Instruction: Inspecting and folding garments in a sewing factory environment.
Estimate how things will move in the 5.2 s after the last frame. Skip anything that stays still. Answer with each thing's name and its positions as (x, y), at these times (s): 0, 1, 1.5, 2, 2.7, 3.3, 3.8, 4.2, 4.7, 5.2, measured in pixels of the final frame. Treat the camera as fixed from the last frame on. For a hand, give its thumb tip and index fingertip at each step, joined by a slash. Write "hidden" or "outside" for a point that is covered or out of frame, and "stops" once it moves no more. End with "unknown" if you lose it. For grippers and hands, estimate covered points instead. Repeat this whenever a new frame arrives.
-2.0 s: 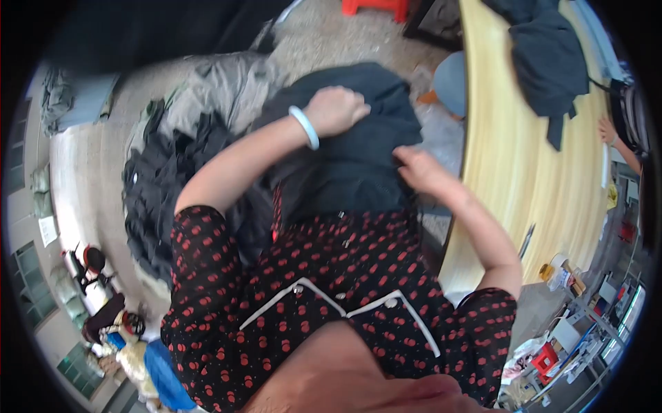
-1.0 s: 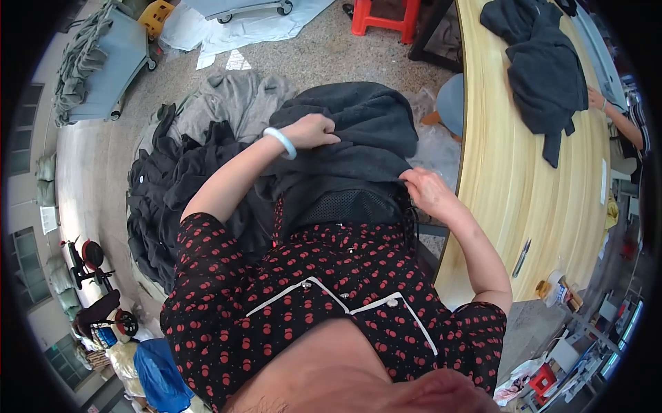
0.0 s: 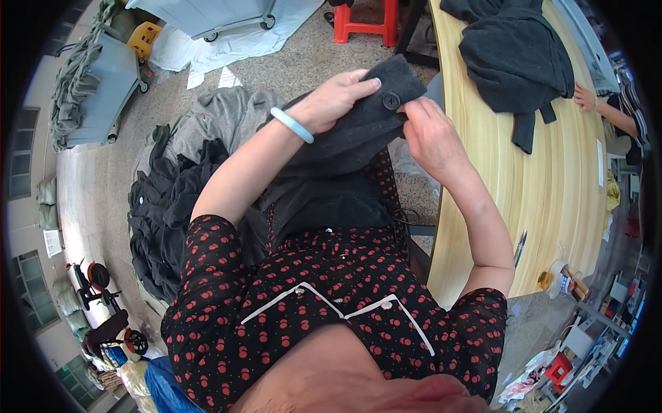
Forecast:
dark gray buttoned cardigan: (336, 139) (324, 136) (314, 132) (313, 142) (294, 140) (298, 143) (318, 141) (318, 152) (341, 141) (314, 148)
left hand: (381, 81)/(392, 86) (386, 94)/(386, 101) (381, 123)/(371, 110) (378, 123)/(373, 113) (388, 134)/(381, 109) (294, 153)/(292, 150) (346, 137)/(339, 111) (294, 191)/(289, 186) (307, 145)/(299, 124) (240, 159)/(241, 167)
right hand: (413, 121)/(408, 112) (405, 113)/(402, 91) (401, 120)/(404, 114) (408, 117)/(406, 112) (426, 107)/(413, 94) (463, 104)/(447, 87) (461, 122)/(442, 96) (471, 141)/(453, 115) (477, 145)/(461, 118) (438, 108)/(430, 106)

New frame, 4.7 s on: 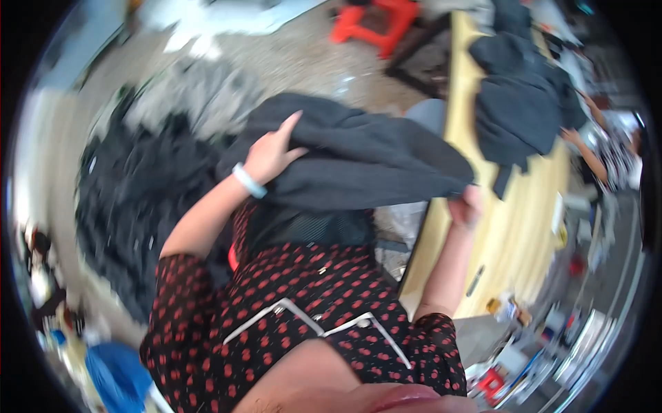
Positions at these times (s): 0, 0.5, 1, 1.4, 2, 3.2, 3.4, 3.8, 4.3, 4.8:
dark gray buttoned cardigan: (341, 155) (322, 160) (316, 158) (315, 162) (317, 156) (312, 143) (309, 144) (307, 150) (301, 155) (298, 158)
left hand: (300, 148)/(297, 124) (238, 155)/(233, 161) (304, 156)/(304, 143) (345, 157)/(335, 147) (323, 173)/(319, 157) (336, 169)/(325, 160) (333, 172)/(322, 165) (332, 167)/(329, 159) (334, 174)/(332, 165) (303, 153)/(303, 153)
right hand: (469, 192)/(459, 163) (443, 149)/(435, 145) (370, 162)/(373, 147) (357, 187)/(359, 177) (328, 183)/(330, 178) (342, 169)/(349, 167) (342, 172)/(347, 171) (352, 170)/(351, 169) (358, 173)/(354, 152) (344, 158)/(342, 147)

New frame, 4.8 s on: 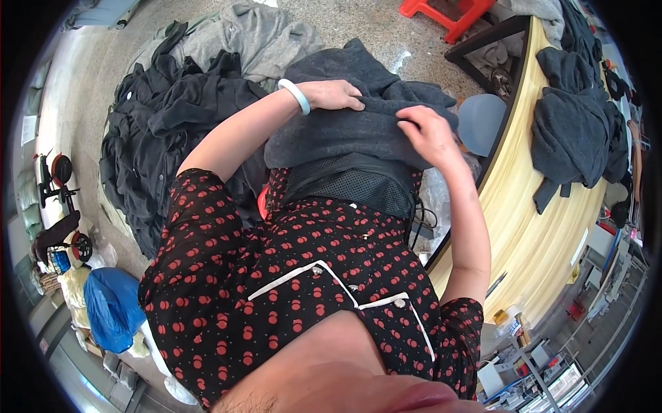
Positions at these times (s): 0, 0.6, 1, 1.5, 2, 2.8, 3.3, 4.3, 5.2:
dark gray buttoned cardigan: (357, 114) (360, 109) (367, 105) (361, 104) (355, 115) (346, 108) (340, 110) (345, 114) (368, 113)
left hand: (363, 109)/(361, 110) (354, 123)/(348, 115) (362, 114)/(356, 113) (361, 116)/(358, 120) (359, 130)/(351, 123) (361, 134)/(360, 126) (354, 96)/(351, 93) (347, 111)/(342, 109) (345, 119)/(336, 114)
right hand: (405, 124)/(404, 112) (367, 136)/(367, 131) (369, 132)/(366, 127) (369, 127)/(372, 118) (371, 129)/(375, 126) (383, 129)/(380, 106) (414, 104)/(415, 90) (357, 128)/(354, 123) (357, 125)/(360, 123)

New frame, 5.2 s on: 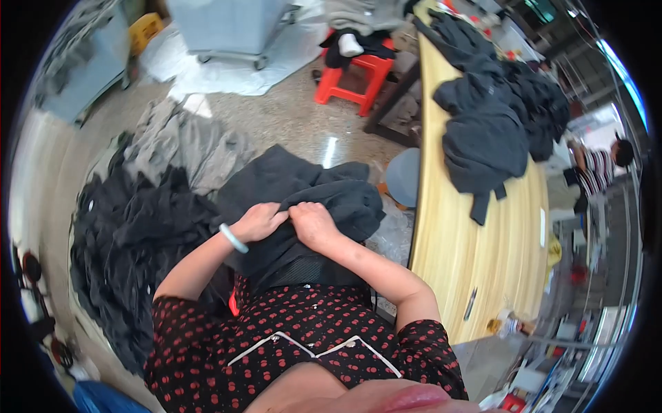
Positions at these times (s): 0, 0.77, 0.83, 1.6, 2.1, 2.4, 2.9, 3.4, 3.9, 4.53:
dark gray buttoned cardigan: (300, 206) (305, 209) (304, 209) (296, 207) (109, 237) (58, 330) hidden hidden hidden hidden
dark gray buttoned cardigan: (484, 147) (484, 147) (484, 147) (484, 147) (484, 147) (484, 147) (486, 148) (480, 150) (474, 148) (524, 150)
left hand: (283, 217)/(275, 215) (270, 224)/(269, 219) (270, 225)/(270, 220) (279, 180)/(279, 168) unknown
right hand: (294, 219)/(296, 217) (290, 224)/(289, 222) (289, 224)/(288, 220) (323, 176)/(322, 155) (370, 162)/(371, 146) (369, 167)/(370, 157) (453, 149)/(462, 145) (500, 116)/(501, 119) (488, 115)/(491, 107) (591, 135)/(591, 126)

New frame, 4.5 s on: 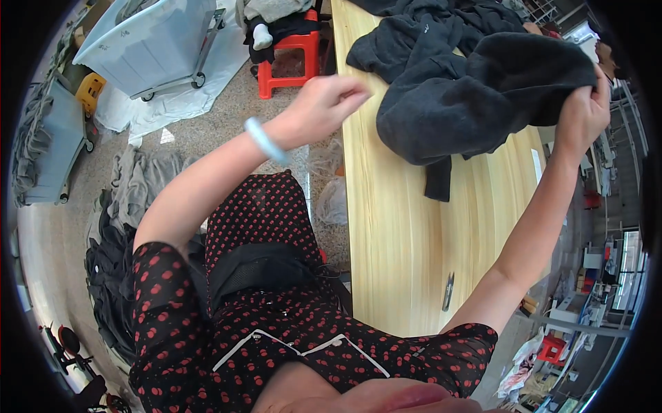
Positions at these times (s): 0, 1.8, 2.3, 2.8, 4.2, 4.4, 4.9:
dark gray buttoned cardigan: (481, 103) (251, 112) (201, 103) (146, 247) (224, 239) (230, 235) (239, 233)
right hand: (580, 66)/(576, 51) outside outside (92, 151)/(87, 140) (284, 238)/(279, 234) (257, 237)/(256, 232) (311, 213)/(304, 206)

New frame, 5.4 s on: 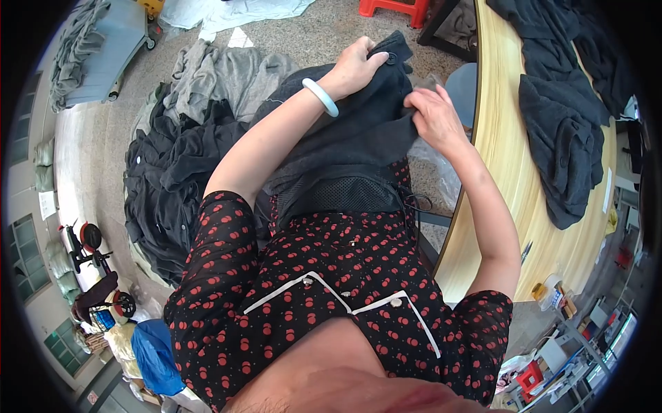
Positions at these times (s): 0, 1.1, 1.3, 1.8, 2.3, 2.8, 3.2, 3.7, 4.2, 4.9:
dark gray buttoned cardigan: (336, 124) (331, 127) (334, 123) (330, 128) (327, 123) (322, 123) (327, 127) (323, 116) (324, 126) (332, 120)
left hand: (388, 58)/(376, 56) (409, 77)/(407, 84) (409, 79)/(408, 84) (407, 99)/(400, 90) (409, 98)/(408, 93) (415, 106)/(403, 92) (316, 163)/(308, 157) (253, 136)/(255, 139) (289, 126)/(285, 123) (360, 130)/(350, 119)
right hand: (421, 110)/(410, 102) (422, 94)/(417, 82) (424, 92)/(424, 79) (425, 96)/(424, 94) (430, 97)/(429, 90) (449, 72)/(438, 64) (500, 73)/(486, 60) (509, 77)/(498, 68) (396, 111)/(396, 102) (374, 136)/(370, 130)

